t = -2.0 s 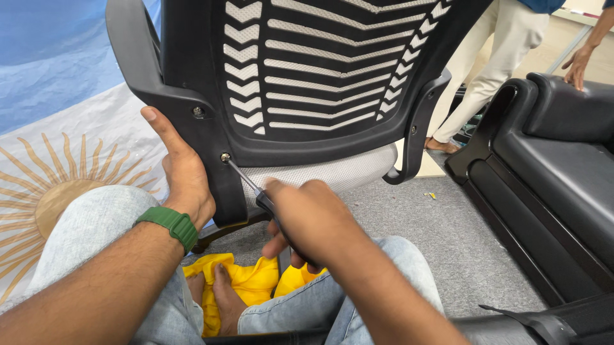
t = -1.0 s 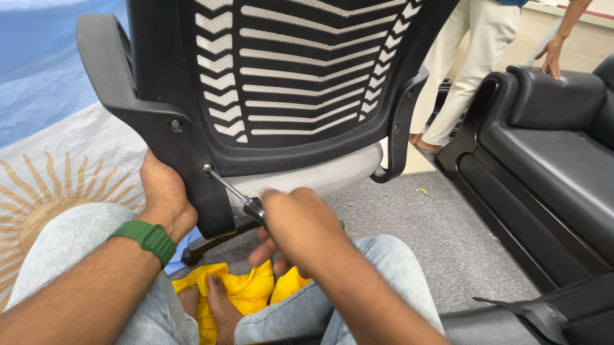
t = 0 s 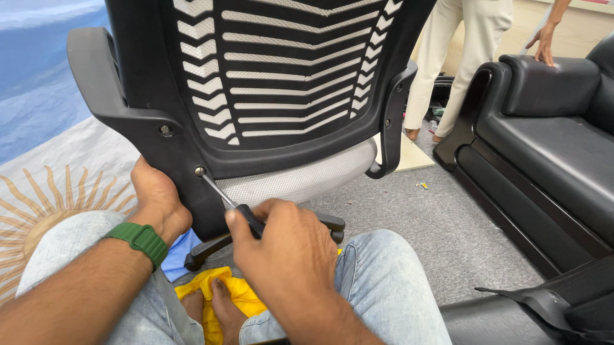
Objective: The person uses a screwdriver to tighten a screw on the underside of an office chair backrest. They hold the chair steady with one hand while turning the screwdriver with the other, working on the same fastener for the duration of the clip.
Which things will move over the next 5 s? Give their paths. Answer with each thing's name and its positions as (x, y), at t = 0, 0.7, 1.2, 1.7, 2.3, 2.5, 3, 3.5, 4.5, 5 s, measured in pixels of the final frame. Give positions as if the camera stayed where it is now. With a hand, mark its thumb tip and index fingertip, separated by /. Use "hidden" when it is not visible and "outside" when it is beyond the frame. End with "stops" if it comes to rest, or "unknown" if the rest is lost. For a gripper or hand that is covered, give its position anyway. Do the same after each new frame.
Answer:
black-handled screwdriver: (249, 218) (244, 223) (251, 229) (246, 229) (244, 236) (252, 228) (263, 223) (260, 218) (239, 240) (214, 256)
right hand: (230, 209)/(254, 220) (243, 206)/(231, 235) (258, 221)/(238, 264) (243, 211)/(226, 240) (251, 220)/(230, 260) (255, 217)/(240, 251) (254, 234)/(268, 229) (269, 213)/(256, 219) (250, 232)/(222, 272) (218, 240)/(195, 268)

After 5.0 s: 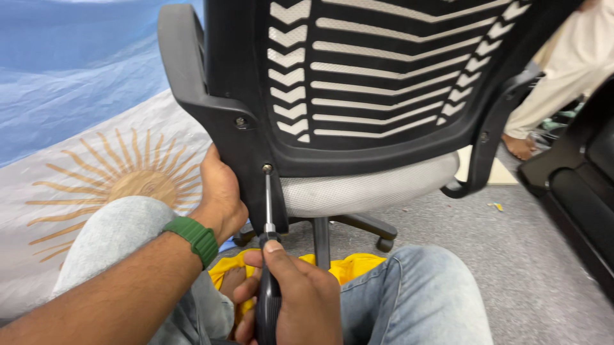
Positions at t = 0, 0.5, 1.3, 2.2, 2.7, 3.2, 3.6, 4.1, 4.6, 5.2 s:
black-handled screwdriver: (270, 257) (266, 249) (289, 238) (269, 238) (266, 239) (280, 234) (266, 230) (272, 241) (259, 242) (269, 242)
left hand: (220, 139)/(250, 132) (216, 134)/(245, 128) (214, 135)/(239, 132) (199, 136)/(231, 148) (272, 180)/(255, 207) (259, 176)/(264, 193) (263, 178)/(267, 194) (264, 170)/(271, 189) (261, 172)/(269, 187) (268, 175)/(271, 190)
right hand: (277, 242)/(250, 264) (275, 242)/(229, 277) (304, 228)/(269, 248) (289, 222)/(248, 233) (282, 225)/(251, 238) (294, 211)/(246, 233) (262, 226)/(260, 254) (285, 236)/(257, 259) (261, 229)/(239, 268) (266, 237)/(258, 262)

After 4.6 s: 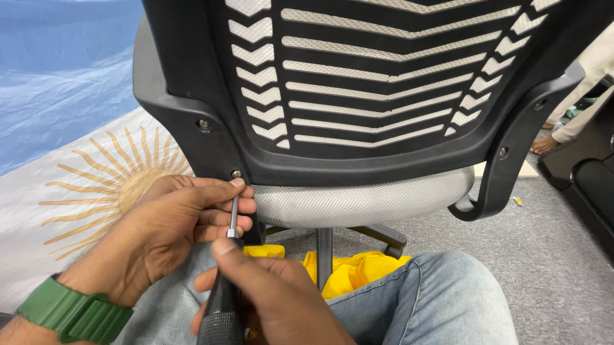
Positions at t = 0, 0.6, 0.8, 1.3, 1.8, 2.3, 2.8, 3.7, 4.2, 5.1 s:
black-handled screwdriver: (228, 259) (239, 259) (229, 263) (222, 269) (220, 258) (221, 261) (221, 266) (245, 254) (248, 259) (245, 260)
left hand: (237, 181)/(247, 196) (243, 184)/(248, 200) (240, 188)/(250, 200) (197, 143)/(188, 178) (234, 206)/(237, 220) (226, 199)/(248, 205) (225, 130)/(232, 149) (227, 134)/(235, 154) stops
right hand: (225, 247)/(203, 288) (228, 256)/(223, 281) (225, 256)/(215, 288) (232, 264)/(209, 281) (218, 256)/(200, 271) (223, 267)/(186, 284) (228, 254)/(192, 276) (256, 235)/(211, 258) (259, 249)/(210, 263) (244, 230)/(229, 257)

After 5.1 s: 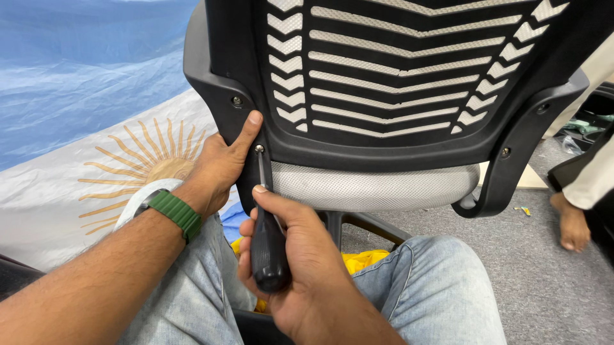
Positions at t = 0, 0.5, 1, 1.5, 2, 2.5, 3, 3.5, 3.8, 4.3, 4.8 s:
black-handled screwdriver: (266, 217) (265, 223) (270, 212) (267, 217) (265, 219) (274, 212) (274, 217) (274, 220) (273, 218) (275, 213) (274, 207)
left hand: (257, 117)/(256, 139) (258, 116)/(257, 140) (258, 115)/(258, 139) (259, 116)/(259, 138) (259, 115)/(257, 138) (254, 111)/(258, 131) (253, 112)/(256, 140) (272, 130)/(271, 130) (253, 116)/(264, 134) (225, 97)/(251, 114) (232, 101)/(249, 120)
right hand: (267, 191)/(252, 214) (259, 200)/(254, 229) (264, 187)/(256, 209) (263, 193)/(258, 217) (252, 193)/(248, 207) (261, 184)/(262, 204) (270, 190)/(262, 216) (267, 191)/(259, 215) (276, 184)/(229, 195) (284, 198)/(245, 201) (269, 166)/(244, 204)

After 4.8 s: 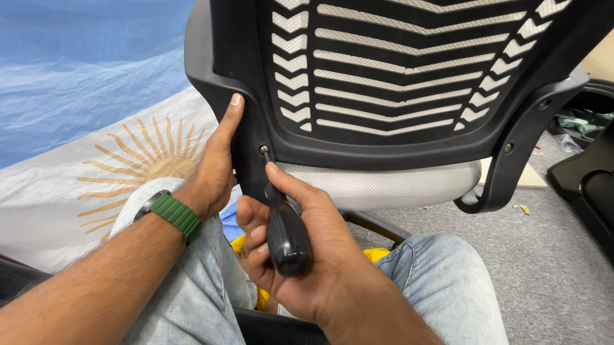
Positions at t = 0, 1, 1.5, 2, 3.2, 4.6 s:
black-handled screwdriver: (278, 207) (278, 213) (277, 219) (279, 216) (271, 217) (280, 223)
left hand: (233, 101)/(249, 120) (244, 107)/(257, 126) (245, 108)/(258, 125) (262, 158)/(248, 183) (284, 145)/(210, 121) (267, 140)/(237, 140)
right hand: (272, 166)/(248, 204) (283, 197)/(243, 201) (260, 194)/(259, 216) (289, 190)/(251, 201) (279, 202)/(250, 210) (289, 208)/(259, 210)

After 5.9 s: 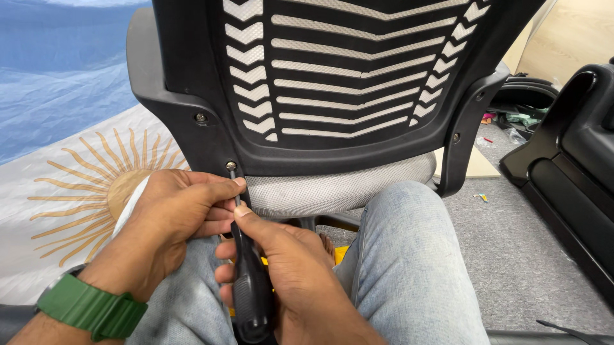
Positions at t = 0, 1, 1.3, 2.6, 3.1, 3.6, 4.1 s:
left hand: (240, 182)/(239, 193) (235, 174)/(244, 188) (233, 174)/(245, 191) (243, 212)/(256, 230) (239, 204)/(261, 221) (255, 199)/(271, 219) (244, 207)/(255, 225)
right hand: (244, 212)/(227, 245) (235, 219)/(223, 249) (252, 219)/(221, 243) (233, 250)/(236, 298) (265, 250)/(233, 285) (264, 251)/(216, 296) (246, 245)/(237, 300)

